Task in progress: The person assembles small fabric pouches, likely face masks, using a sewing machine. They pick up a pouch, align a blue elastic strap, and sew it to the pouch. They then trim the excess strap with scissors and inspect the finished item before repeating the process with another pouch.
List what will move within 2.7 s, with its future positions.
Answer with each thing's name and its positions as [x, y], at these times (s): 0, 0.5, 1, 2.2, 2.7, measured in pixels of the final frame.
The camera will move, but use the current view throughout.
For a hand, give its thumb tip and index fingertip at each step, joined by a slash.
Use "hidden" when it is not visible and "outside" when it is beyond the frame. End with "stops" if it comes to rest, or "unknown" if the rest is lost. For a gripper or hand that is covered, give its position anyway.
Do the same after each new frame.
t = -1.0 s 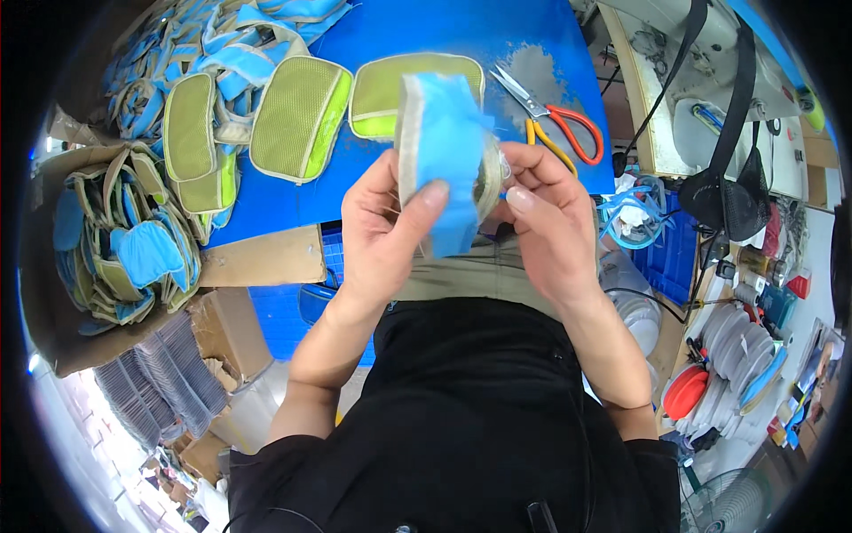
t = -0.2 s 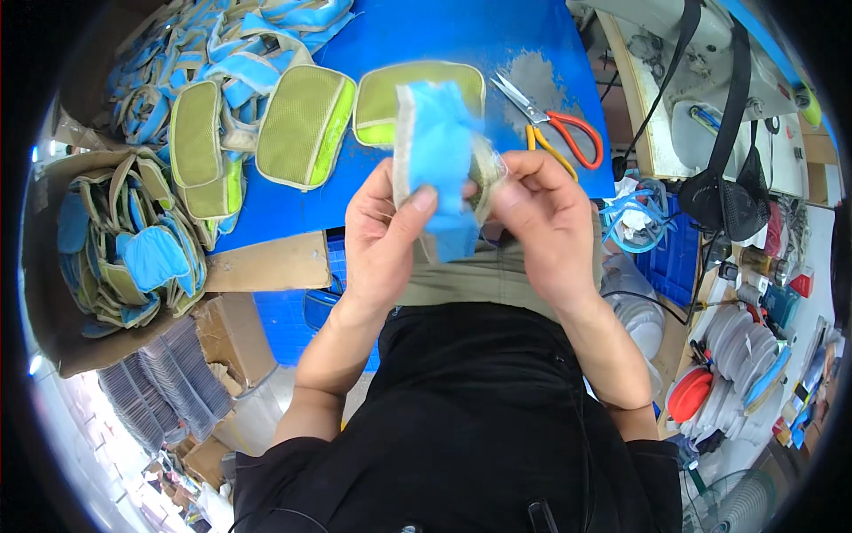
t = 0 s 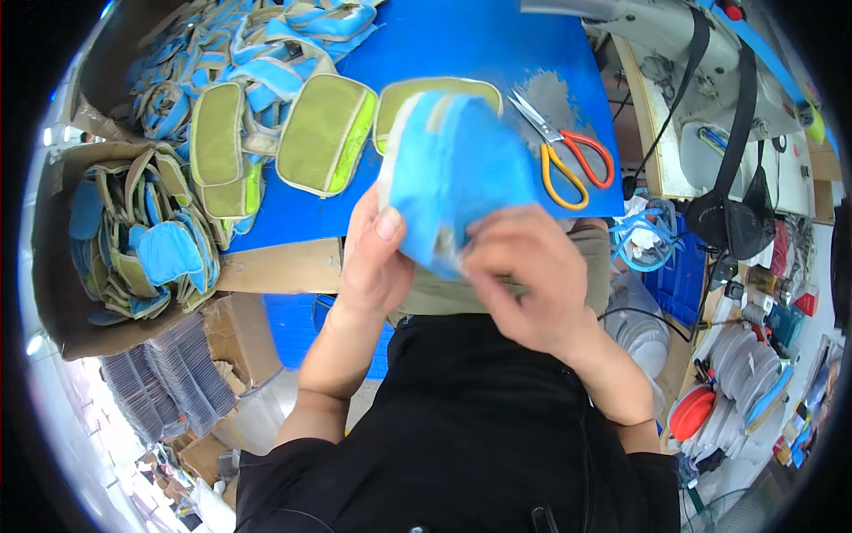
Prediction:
blue fabric pouch with beige trim: [453, 177] [449, 188] [488, 185] [494, 237] [500, 246]
left hand: [403, 204]/[426, 162] [384, 191]/[404, 145] [489, 230]/[490, 199] [469, 281]/[524, 293] [512, 239]/[560, 284]
right hand: [471, 268]/[469, 254] [451, 285]/[452, 273] [511, 256]/[517, 216] [571, 268]/[563, 251] [542, 263]/[555, 238]

